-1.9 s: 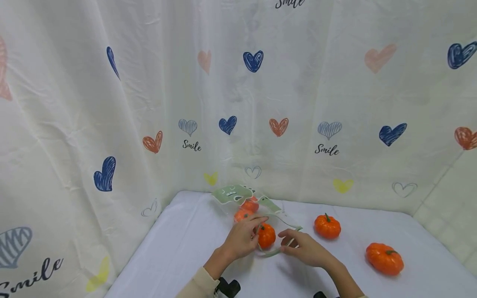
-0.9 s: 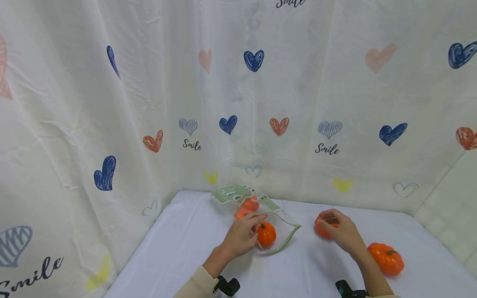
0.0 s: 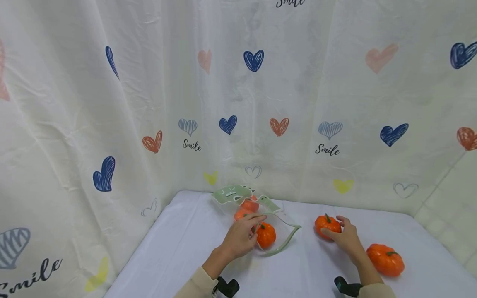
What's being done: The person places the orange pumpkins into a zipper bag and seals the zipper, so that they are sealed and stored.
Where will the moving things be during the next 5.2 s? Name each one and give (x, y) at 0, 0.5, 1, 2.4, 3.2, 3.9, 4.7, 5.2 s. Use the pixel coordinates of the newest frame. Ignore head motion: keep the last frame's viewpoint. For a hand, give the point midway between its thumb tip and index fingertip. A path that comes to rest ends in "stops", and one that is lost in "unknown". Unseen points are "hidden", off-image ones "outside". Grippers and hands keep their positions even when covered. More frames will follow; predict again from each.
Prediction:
small orange pumpkin: (328, 227) (327, 226) (327, 226) (306, 229) (290, 241) (290, 237) (283, 235) (285, 232)
right hand: (337, 223) (338, 226) (338, 225) (316, 228) (300, 239) (299, 238) (293, 238) (296, 236)

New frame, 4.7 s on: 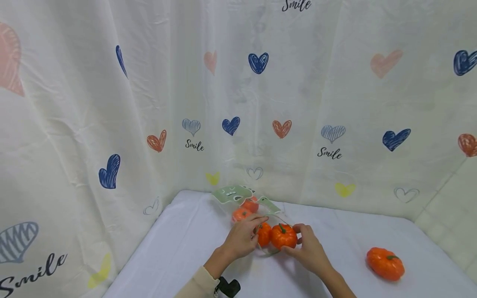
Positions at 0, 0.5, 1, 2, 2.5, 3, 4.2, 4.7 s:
small orange pumpkin: (284, 237) (286, 233) (284, 232) (277, 230) stops
right hand: (294, 240) (297, 238) (295, 238) (282, 241) (281, 240) (295, 238) (382, 235) unknown

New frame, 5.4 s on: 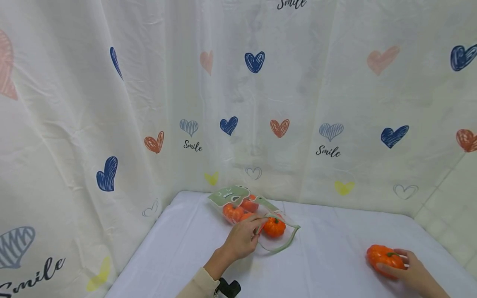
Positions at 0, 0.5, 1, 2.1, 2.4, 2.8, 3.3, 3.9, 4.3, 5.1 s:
large orange pumpkin: (385, 260) (386, 260) (385, 260) (336, 225) (323, 218) (308, 225) (297, 234) (283, 243) (279, 245) (275, 242)
right hand: (399, 261) (400, 262) (398, 260) (344, 222) (331, 218) (315, 223) (304, 232) (292, 243) (288, 245) (286, 243)

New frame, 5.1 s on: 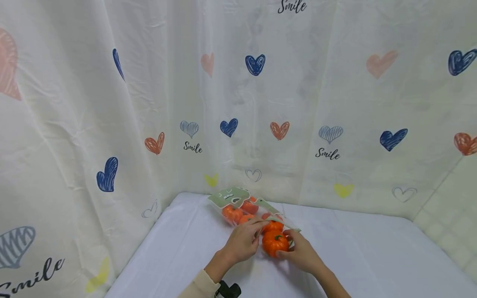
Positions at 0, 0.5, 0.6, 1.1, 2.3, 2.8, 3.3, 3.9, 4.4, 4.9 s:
large orange pumpkin: (276, 243) (275, 242) (273, 241) (270, 239) (280, 233) stops
left hand: (271, 231) (272, 231) (272, 231) (272, 233) (274, 234) (276, 244) (284, 246) (272, 248) (275, 253) (278, 249)
right hand: (286, 245) (287, 245) (286, 246) (280, 247) (290, 229) (294, 229) (299, 228) (307, 225) (308, 227) (291, 253)

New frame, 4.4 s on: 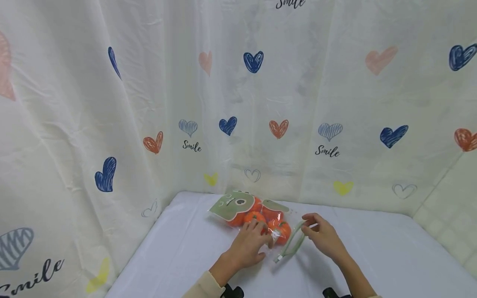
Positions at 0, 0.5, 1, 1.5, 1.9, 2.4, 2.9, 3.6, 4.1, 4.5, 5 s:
left hand: (275, 251) (278, 247) (275, 240) (277, 241) (279, 242) (279, 239) (276, 235) (271, 229) (269, 227) (267, 225) (265, 223)
right hand: (308, 225) (291, 251) (288, 248) (289, 243) (290, 241) (292, 242) (294, 242) (296, 243) stops

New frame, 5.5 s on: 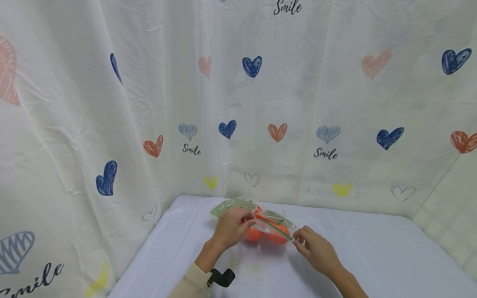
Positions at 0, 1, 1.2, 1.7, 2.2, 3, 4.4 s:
left hand: (262, 222) (255, 217) (254, 216) stops
right hand: (300, 243) (304, 243) (305, 242) (310, 240) (315, 241) (320, 241) unknown

